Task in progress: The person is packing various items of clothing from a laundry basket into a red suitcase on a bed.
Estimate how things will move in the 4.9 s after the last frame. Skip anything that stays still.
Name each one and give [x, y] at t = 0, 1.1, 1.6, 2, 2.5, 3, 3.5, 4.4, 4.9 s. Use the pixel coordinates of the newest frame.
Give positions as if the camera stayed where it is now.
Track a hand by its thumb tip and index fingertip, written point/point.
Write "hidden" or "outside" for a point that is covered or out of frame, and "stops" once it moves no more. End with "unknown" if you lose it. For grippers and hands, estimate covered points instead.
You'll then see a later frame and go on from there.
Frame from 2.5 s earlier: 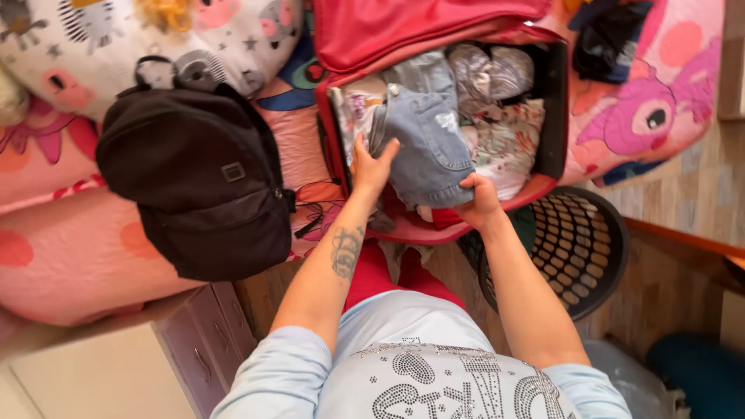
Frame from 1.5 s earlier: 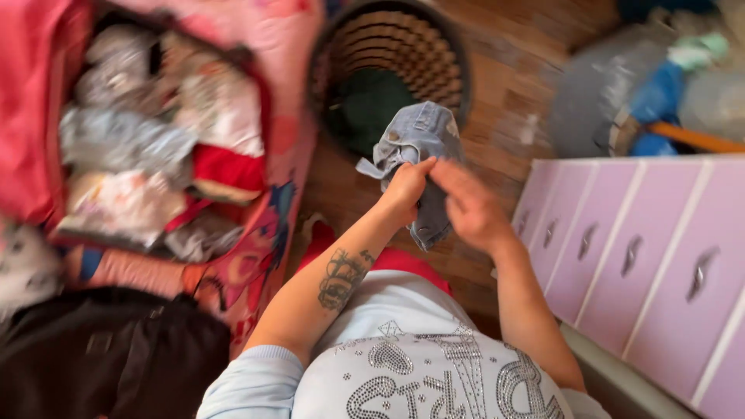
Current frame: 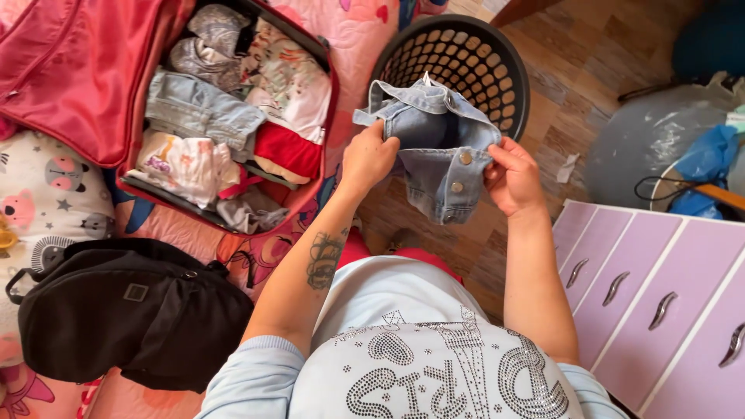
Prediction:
small blue denim garment with metal buttons: [433, 145] [435, 129] [449, 131] [455, 117] [428, 117] [501, 99] [522, 95] [455, 130] [453, 133]
left hand: [390, 139]/[386, 130] [438, 98]/[449, 98] [429, 102]/[433, 109] [443, 82]/[483, 106] [404, 89]/[379, 85] [483, 167]/[489, 134] [495, 130]/[476, 138] [463, 120]/[462, 89] [373, 108]/[378, 83]
right hand: [494, 146]/[492, 144] [489, 113]/[478, 76] [502, 93]/[502, 82] [495, 123]/[482, 94] [500, 111]/[484, 115] [566, 91]/[539, 95] [602, 71]/[573, 59] [486, 101]/[464, 110] [598, 82]/[565, 94]

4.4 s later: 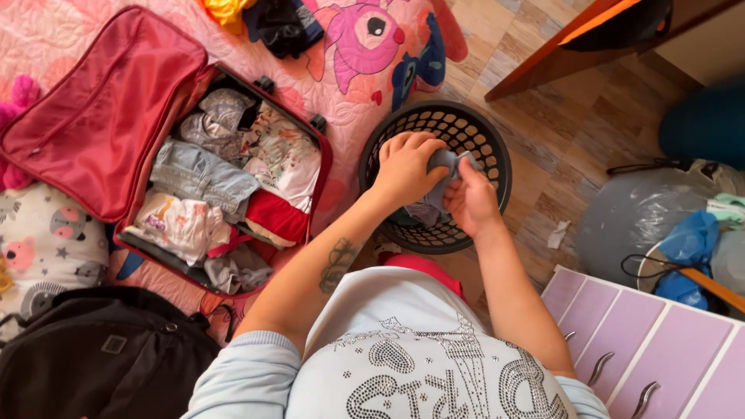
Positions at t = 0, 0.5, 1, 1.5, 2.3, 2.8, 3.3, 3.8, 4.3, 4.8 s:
small blue denim garment with metal buttons: [442, 180] [440, 183] [438, 180] [432, 171] [415, 187] [373, 205] stops
white shirt with colorful print: [180, 226] [180, 226] [180, 226] [180, 226] [180, 226] [180, 226] [180, 226] [180, 226] [171, 207] [175, 211]
left hand: [445, 172]/[443, 145] [367, 158]/[373, 137] [424, 130]/[447, 148] [419, 121]/[443, 136] [379, 206]/[378, 201] [325, 241]/[320, 236] [255, 246]/[253, 242] [215, 250]/[217, 245] [205, 238]/[219, 235] [182, 214]/[174, 203]
right hand: [467, 157]/[448, 164] [560, 145]/[534, 154] [505, 165]/[511, 153] [454, 191]/[446, 183] [443, 195]/[437, 195] [370, 192]/[370, 188] [266, 188]/[267, 186] [216, 198]/[214, 188] [210, 207]/[209, 206] [236, 234]/[235, 235]

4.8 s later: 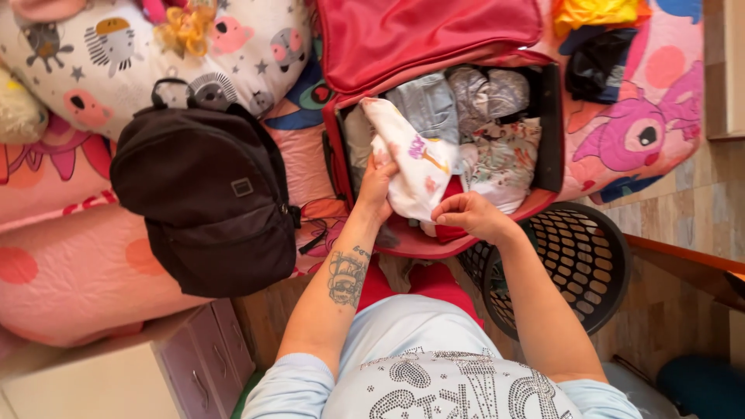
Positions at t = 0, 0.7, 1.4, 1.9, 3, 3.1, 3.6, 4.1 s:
white shirt with colorful print: [413, 161] [523, 190] [638, 246] [618, 245] [520, 275] [521, 264] [495, 234] [507, 234]
left hand: [402, 161]/[394, 141] [504, 263]/[494, 241] [569, 255]/[561, 238] [567, 235]/[563, 229] [550, 225]/[541, 225] [539, 224]/[524, 226] [441, 168]/[442, 166] [501, 254]/[480, 178]
right hand: [439, 221]/[434, 220] [598, 181]/[541, 151] [648, 204]/[612, 172] [684, 218]/[648, 187] [535, 229]/[531, 223] [550, 220]/[548, 214] [525, 238]/[543, 215] [564, 175]/[550, 168]

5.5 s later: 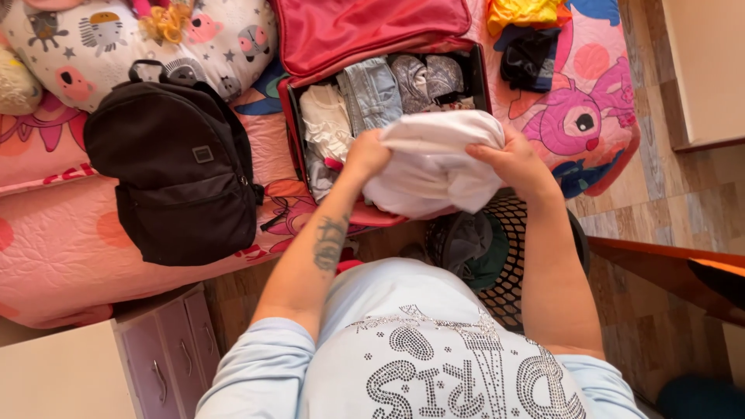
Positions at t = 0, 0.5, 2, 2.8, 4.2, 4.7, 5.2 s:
white shirt with colorful print: [436, 161] [406, 149] [450, 146] [482, 154] [434, 162] [436, 161] [487, 170]
left hand: [388, 146]/[389, 142] [469, 144]/[454, 158] [438, 111]/[433, 95] [476, 167]/[481, 133] [451, 151]/[440, 136] [475, 184]/[460, 153] [582, 144]/[585, 144]
right hand: [471, 149]/[471, 132] [449, 141]/[437, 138] [511, 121]/[467, 135] [551, 99]/[531, 97] [494, 133]/[471, 127] [508, 168]/[500, 159] [506, 181]/[494, 165]

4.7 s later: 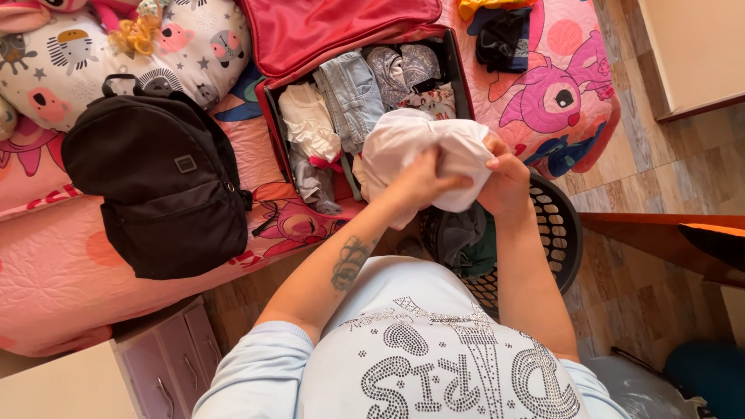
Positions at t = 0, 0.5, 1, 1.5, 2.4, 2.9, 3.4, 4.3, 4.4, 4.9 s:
white shirt with colorful print: [425, 157] [467, 166] [544, 223] [552, 258] [493, 227] [478, 237] [482, 245] [462, 238] stops
left hand: [465, 177]/[448, 147] [565, 130]/[569, 129] unknown
right hand: [495, 159]/[487, 151] [496, 172]/[483, 157] [602, 233]/[589, 217] [682, 245]/[657, 224] [558, 258]/[546, 245] [515, 251]/[504, 250] [519, 245]/[513, 234] [534, 214]/[535, 206] [507, 200]/[506, 192] [375, 152]/[373, 145]

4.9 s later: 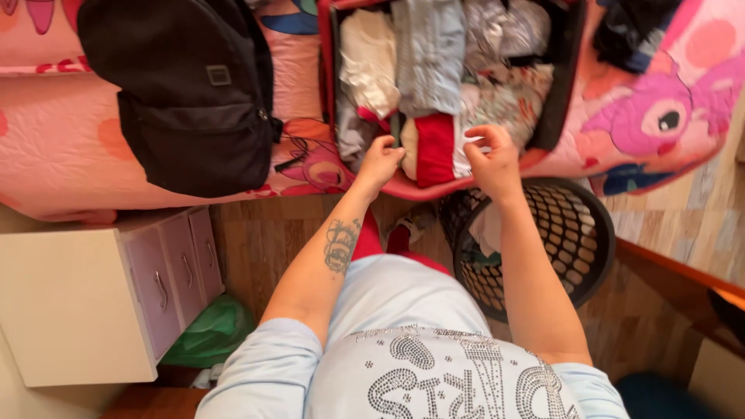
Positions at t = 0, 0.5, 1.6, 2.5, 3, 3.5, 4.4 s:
cream garment with pink ribbon: [369, 64] [369, 64] [450, 68] [492, 128] [506, 132] [490, 193] [514, 215]
left hand: [402, 149]/[394, 138] [369, 129]/[353, 114] [392, 134]/[374, 112] [498, 129]/[497, 121] [492, 140]/[511, 92] [517, 164]/[529, 118] [551, 207]/[543, 206]
right hand: [470, 143]/[470, 133] [386, 84]/[387, 58] [521, 82]/[509, 49] [511, 195]/[504, 196] [529, 171]/[531, 156] [546, 154]/[593, 119] [612, 183]/[587, 183]

